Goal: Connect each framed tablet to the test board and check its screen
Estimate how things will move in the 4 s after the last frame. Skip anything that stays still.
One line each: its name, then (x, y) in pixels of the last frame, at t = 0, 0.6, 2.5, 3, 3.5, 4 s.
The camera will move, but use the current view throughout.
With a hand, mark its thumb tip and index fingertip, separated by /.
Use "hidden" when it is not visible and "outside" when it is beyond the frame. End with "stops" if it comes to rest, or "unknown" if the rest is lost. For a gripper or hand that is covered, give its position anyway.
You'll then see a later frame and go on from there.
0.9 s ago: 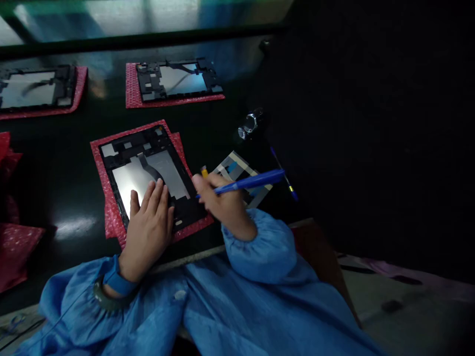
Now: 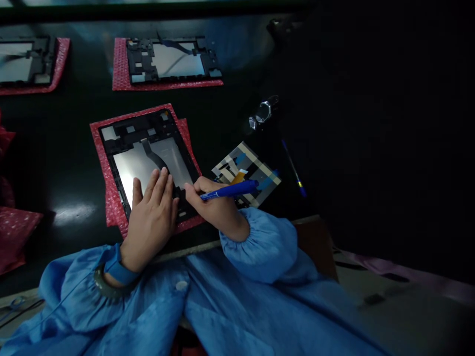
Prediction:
blue pen: (229, 190) (252, 126) stops
black framed tablet with silver back: (147, 166) (147, 166) (126, 102) (172, 61) (208, 28) (212, 17)
red bubble wrap bag: (108, 178) (108, 178) (134, 118) (172, 78) (206, 43) (209, 34)
left hand: (176, 198)/(172, 177) (174, 197)/(171, 176) outside unknown
right hand: (186, 184)/(197, 200) (253, 129)/(276, 125) (215, 217)/(206, 209) (216, 208)/(207, 202) (214, 210)/(205, 205) (216, 212)/(208, 205)

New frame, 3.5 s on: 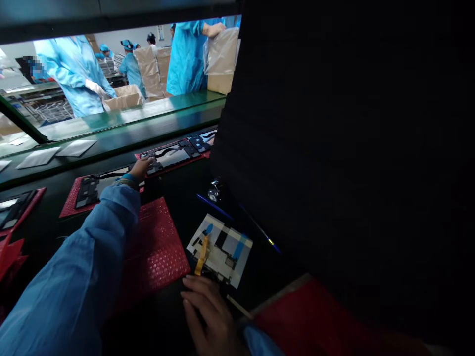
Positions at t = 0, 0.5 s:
left hand: (164, 156)/(159, 151) (154, 252)/(158, 225)

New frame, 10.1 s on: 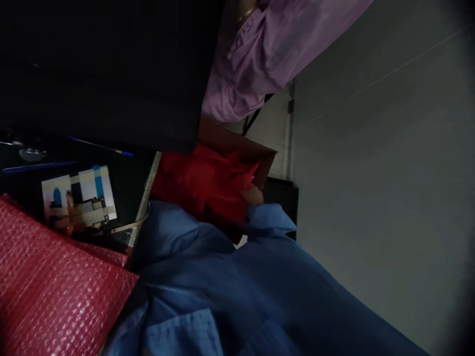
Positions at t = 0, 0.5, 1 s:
bunch of red bubble wrap bags: hidden (252, 171) (226, 191)

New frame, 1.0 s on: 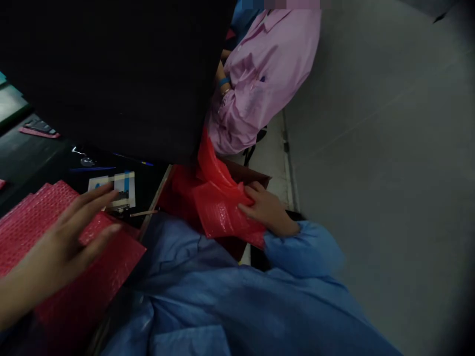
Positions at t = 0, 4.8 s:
bunch of red bubble wrap bags: (223, 198) (92, 278)
left hand: (110, 226)/(118, 192) outside
right hand: (239, 202)/(236, 194) (42, 188)/(50, 182)

